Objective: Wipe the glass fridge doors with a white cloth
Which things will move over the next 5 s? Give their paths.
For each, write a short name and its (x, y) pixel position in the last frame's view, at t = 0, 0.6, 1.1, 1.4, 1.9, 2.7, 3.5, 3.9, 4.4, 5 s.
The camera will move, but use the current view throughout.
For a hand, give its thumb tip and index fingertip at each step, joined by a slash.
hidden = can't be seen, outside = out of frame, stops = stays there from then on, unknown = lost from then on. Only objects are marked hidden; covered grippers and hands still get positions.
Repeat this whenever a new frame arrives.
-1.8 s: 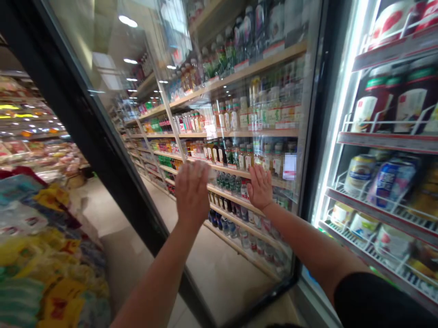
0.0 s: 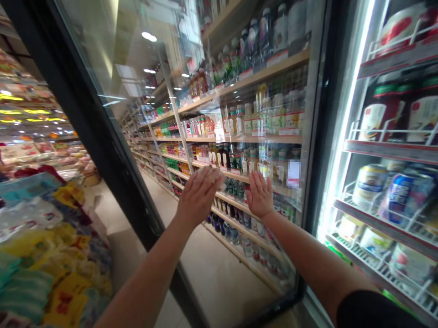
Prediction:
white cloth: (211, 176) (183, 158) (211, 181) (174, 147) (216, 177) (205, 178) (229, 145) (236, 131) (223, 143) (233, 135)
left hand: (209, 188)/(222, 172) (199, 180)/(202, 161) (207, 190)/(218, 176) (190, 168)/(192, 148) (212, 188)/(223, 173) (213, 195)/(214, 190) (218, 189)/(211, 169) stops
right hand: (248, 191)/(250, 175) (247, 191)/(251, 175) (248, 191)/(251, 175) (248, 191)/(251, 175) (248, 191)/(251, 175) (211, 200)/(200, 189) (238, 161)/(225, 148) (236, 152)/(225, 139) (230, 153)/(215, 136) (237, 148)/(227, 133)

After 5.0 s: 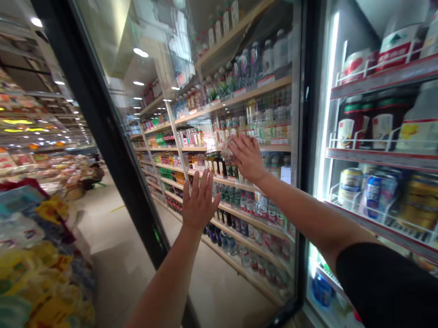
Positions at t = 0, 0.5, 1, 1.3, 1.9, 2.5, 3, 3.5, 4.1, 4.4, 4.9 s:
white cloth: (233, 146) (251, 132) (264, 139) (257, 148) (255, 146) (223, 157) (216, 143) (219, 140) (239, 152) (239, 165) (249, 159)
left hand: (219, 194)/(213, 175) (220, 195)/(215, 175) (221, 194)/(215, 175) (220, 194)/(214, 175) (221, 194)/(215, 175) (207, 196)/(204, 178) (206, 198)/(194, 181) stops
right hand: (236, 156)/(227, 144) (252, 146)/(248, 132) (261, 152)/(261, 138) (260, 155)/(255, 145) (254, 159)/(253, 141) (232, 166)/(216, 154) (222, 160)/(208, 147) (220, 158)/(208, 144) (243, 157)/(236, 143) (245, 166)/(236, 154) (255, 163)/(248, 150)

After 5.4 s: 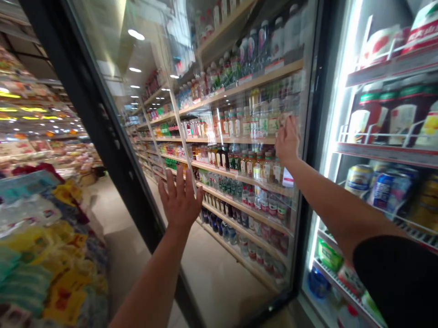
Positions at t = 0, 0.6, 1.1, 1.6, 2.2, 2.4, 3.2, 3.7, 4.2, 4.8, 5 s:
white cloth: (285, 122) (226, 120) (196, 136) (210, 153) (259, 129) (252, 157) (292, 165) (280, 163) (245, 171) (231, 154) (222, 160)
right hand: (279, 131)/(281, 117) (229, 132)/(218, 118) (209, 140)/(189, 128) (223, 155)/(204, 148) (256, 147)/(249, 132) (259, 163)/(248, 154) (288, 166)/(292, 152) (275, 169)/(278, 153) (244, 181)/(237, 167) (233, 168)/(225, 151) (227, 172)/(216, 158)

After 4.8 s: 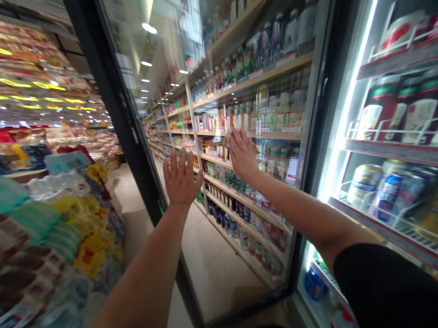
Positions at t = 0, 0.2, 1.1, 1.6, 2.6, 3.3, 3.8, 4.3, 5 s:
white cloth: (231, 140) (222, 145) (214, 149) (206, 153) (206, 132) (179, 138) (200, 134) (186, 141) (197, 114)
left hand: (202, 172)/(192, 152) (203, 172)/(192, 152) (200, 188)/(192, 172) (200, 188)/(191, 173) (200, 187)/(187, 172) stops
right hand: (232, 154)/(226, 137) (226, 157)/(217, 143) (220, 158)/(206, 146) (215, 162)/(198, 153) (210, 151)/(196, 135) (190, 152)/(170, 142) (206, 153)/(187, 140) (192, 150)/(174, 144) (201, 135)/(181, 122)

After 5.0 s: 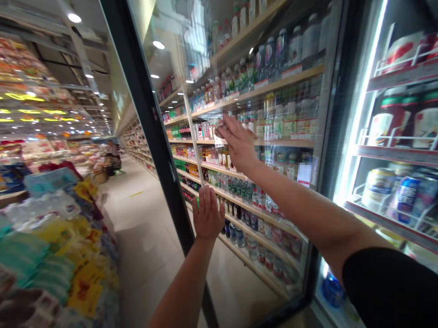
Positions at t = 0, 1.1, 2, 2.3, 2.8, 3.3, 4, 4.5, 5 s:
white cloth: (222, 128) (229, 181) (241, 192) (242, 181) (253, 175) (263, 170) (313, 174) (284, 184) (257, 195)
right hand: (226, 149)/(207, 137) (242, 184)/(225, 182) (252, 192)/(236, 188) (251, 187)/(237, 180) (261, 178)/(248, 171) (269, 177)/(260, 167) (309, 176)/(317, 162) (280, 194)/(285, 179) (259, 204)/(251, 193)

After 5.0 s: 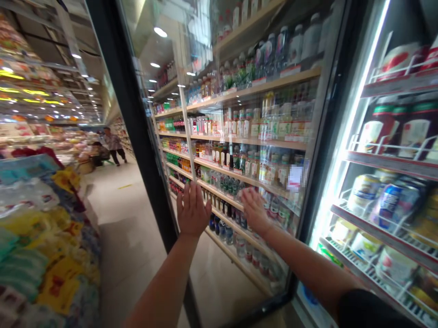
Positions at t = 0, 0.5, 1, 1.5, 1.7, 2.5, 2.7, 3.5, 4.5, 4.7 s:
white cloth: (246, 196) (243, 175) (206, 190) (188, 187) (209, 178) (248, 183) (220, 225) (254, 203) (296, 210) (299, 195)
left hand: (210, 201)/(199, 187) (206, 210)/(196, 198) (204, 220)/(196, 208) (204, 221)/(196, 210) (204, 221)/(196, 209) (206, 220)/(197, 208) (206, 220)/(197, 207) (205, 219)/(195, 207) stops
right hand: (248, 205)/(240, 193) (244, 186)/(237, 172) (215, 196)/(200, 186) (197, 194)/(182, 190) (214, 195)/(198, 187) (244, 200)/(235, 186) (233, 225)/(217, 222) (254, 214)/(245, 206) (294, 209)/(304, 198) (294, 196)/(302, 185)

